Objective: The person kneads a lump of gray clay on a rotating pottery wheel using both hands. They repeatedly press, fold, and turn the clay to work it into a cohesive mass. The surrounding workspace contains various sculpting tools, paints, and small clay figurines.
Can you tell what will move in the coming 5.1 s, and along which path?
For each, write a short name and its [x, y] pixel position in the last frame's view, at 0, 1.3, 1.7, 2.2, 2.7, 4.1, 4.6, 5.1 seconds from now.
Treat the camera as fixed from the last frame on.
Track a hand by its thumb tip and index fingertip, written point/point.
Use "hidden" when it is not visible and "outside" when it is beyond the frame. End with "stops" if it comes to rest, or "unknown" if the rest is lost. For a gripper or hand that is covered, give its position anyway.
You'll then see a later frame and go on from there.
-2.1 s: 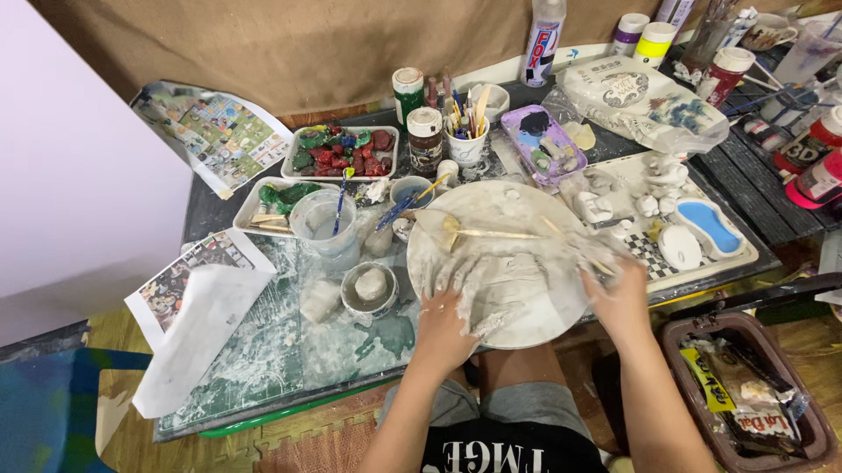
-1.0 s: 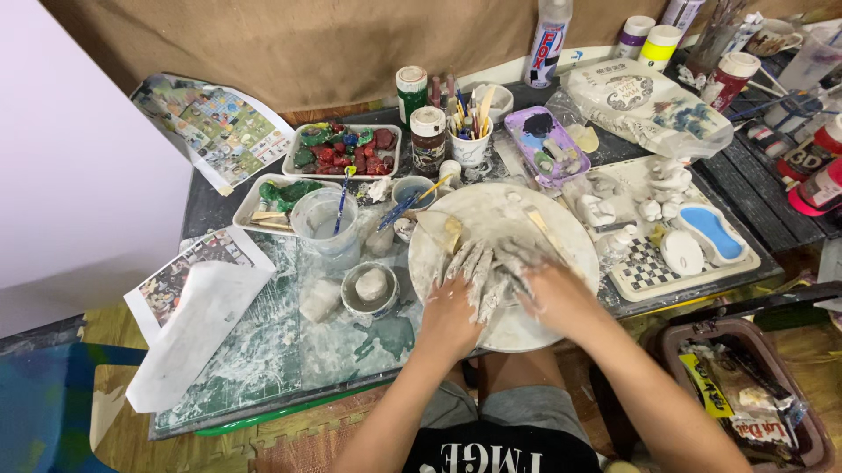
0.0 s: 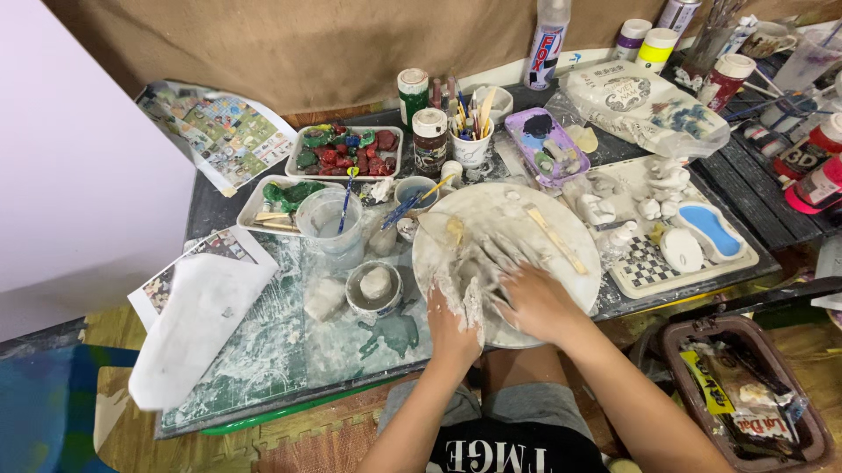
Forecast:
lump of gray clay: [484, 282] [507, 276] stops
thin wooden sculpting tool: hidden [504, 282] [502, 268] [508, 280] [524, 260] [522, 252] [516, 251] [530, 255]
left hand: [477, 304]/[470, 274] [452, 303]/[456, 277] [444, 294]/[449, 262] [449, 311]/[448, 269] [480, 260]/[459, 244] [500, 258]/[493, 218] [535, 281]/[534, 261] [519, 265]/[506, 232]
right hand: [496, 304]/[500, 276] [574, 289]/[572, 279] [563, 273]/[563, 267] [571, 298]/[570, 278] [561, 298]/[554, 277] [544, 305]/[539, 283] [547, 314]/[533, 296] [552, 317]/[537, 300]

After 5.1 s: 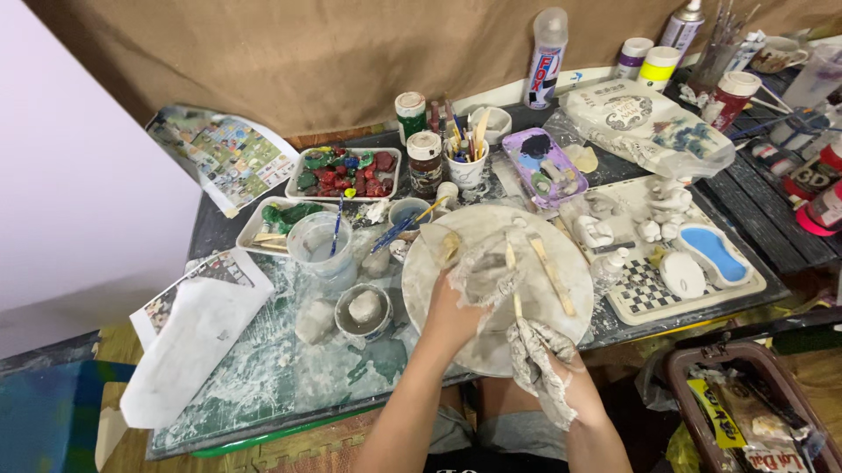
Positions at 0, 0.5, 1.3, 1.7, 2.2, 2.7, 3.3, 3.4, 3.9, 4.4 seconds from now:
thin wooden sculpting tool: [514, 284] [520, 289] [518, 284] [518, 281] [522, 278] [527, 282] [528, 281] [528, 282] [541, 279] [537, 293]
left hand: [500, 295]/[488, 262] [471, 288]/[464, 254] [507, 308]/[501, 280] [513, 293]/[513, 280] [517, 291]/[513, 269] [520, 288]/[516, 270] [517, 278]/[522, 271] [513, 278]/[518, 274] [541, 306]/[533, 284] [537, 292]/[527, 231]
right hand: [540, 347]/[526, 329] [544, 347]/[524, 336] [536, 349]/[532, 324] [534, 340]/[528, 316] [537, 330]/[526, 319] [542, 325]/[536, 302] [544, 324]/[526, 326] [547, 324]/[536, 330] [562, 324]/[541, 316] [556, 340]/[536, 331]

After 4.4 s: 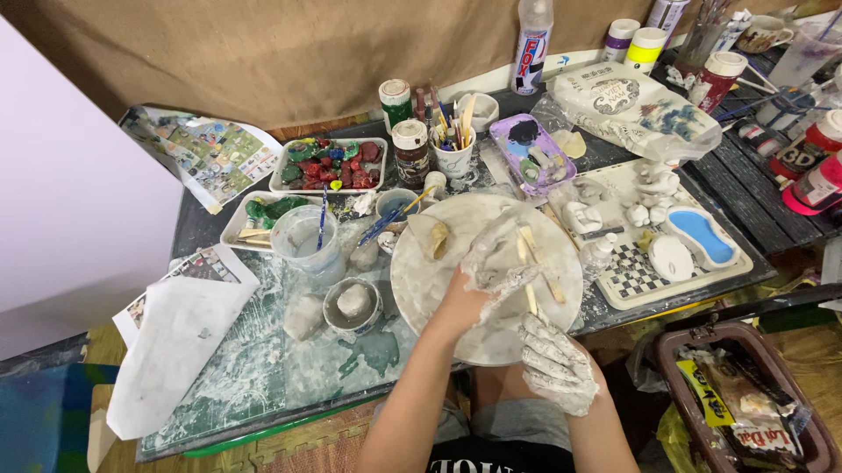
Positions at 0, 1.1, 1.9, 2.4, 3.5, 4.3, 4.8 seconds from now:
thin wooden sculpting tool: [528, 280] [508, 260] stops
left hand: [527, 279]/[516, 217] [459, 320]/[449, 278] [481, 316]/[465, 276] [478, 312]/[453, 272] [490, 326]/[484, 286] [479, 330]/[472, 292] [462, 313]/[465, 285]
right hand: [548, 326]/[528, 318] [540, 281]/[548, 252] [514, 314]/[517, 272] [508, 307]/[508, 275] [510, 321]/[541, 265] [506, 309]/[523, 270] [506, 303]/[548, 247]

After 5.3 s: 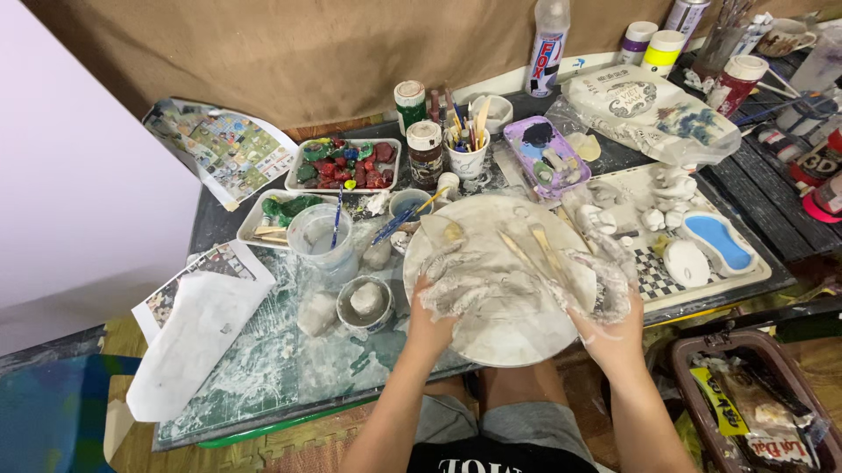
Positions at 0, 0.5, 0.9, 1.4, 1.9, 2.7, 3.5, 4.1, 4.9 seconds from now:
left hand: [459, 313]/[439, 272] [458, 310]/[446, 278] [466, 309]/[457, 278] [467, 332]/[461, 291] [471, 341]/[479, 305] [492, 349]/[495, 318] [470, 326]/[467, 284] [484, 326]/[476, 284] [487, 328]/[473, 290]
right hand: [565, 301]/[582, 260] [569, 311]/[569, 280] [548, 318]/[545, 285] [579, 304]/[573, 269] [580, 309]/[576, 275] [571, 303]/[577, 271] [527, 322]/[525, 282] [518, 322]/[522, 261] [515, 321]/[523, 269]

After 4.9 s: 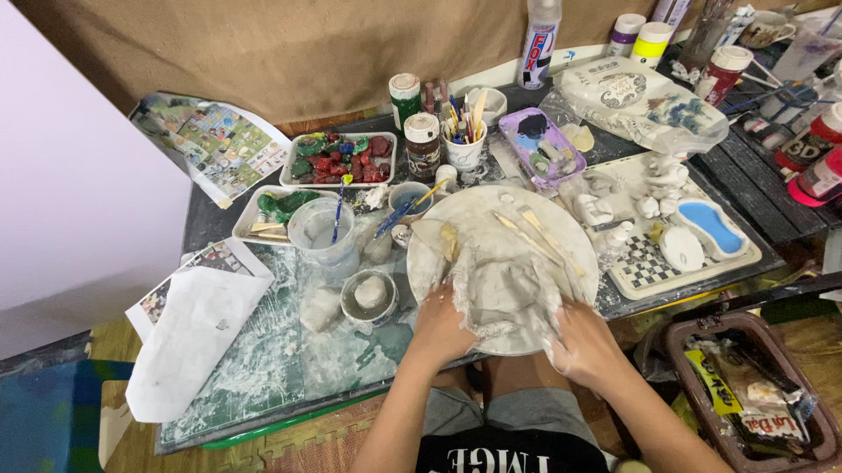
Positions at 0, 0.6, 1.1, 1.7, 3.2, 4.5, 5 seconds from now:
lump of gray clay: [501, 288] [499, 293] [493, 294] [499, 293] [506, 291] [483, 286] [480, 285]
left hand: [493, 320]/[477, 283] [481, 327]/[473, 282] [471, 330]/[466, 290] [448, 344]/[436, 301] [476, 318]/[461, 278] [447, 340]/[440, 298] [444, 336]/[442, 296]
right hand: [523, 312]/[527, 260] [525, 334]/[513, 273] [510, 319]/[497, 273] [565, 309]/[555, 276] [546, 321]/[540, 263] [500, 315]/[500, 264] [488, 313]/[489, 259]

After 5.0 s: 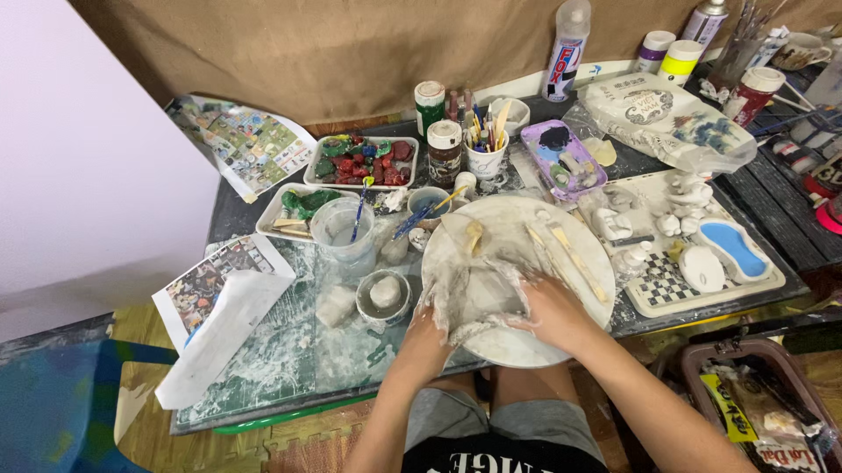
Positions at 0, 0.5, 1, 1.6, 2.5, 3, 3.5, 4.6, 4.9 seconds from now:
lump of gray clay: [491, 292] [506, 297] [512, 297] [513, 298] [506, 297] [511, 299] [496, 297] [504, 301] [510, 299]
left hand: [452, 341]/[453, 301] [464, 337]/[451, 293] [462, 324]/[465, 284] [464, 331]/[460, 292] [471, 334]/[463, 289] [473, 333]/[469, 292] stops
right hand: [497, 320]/[501, 266] [553, 329]/[555, 281] [557, 314]/[558, 267] [544, 335]/[549, 273] [534, 328]/[549, 272] [526, 319]/[532, 276] [495, 329]/[512, 264] [518, 362]/[523, 302] [542, 361]/[550, 307]

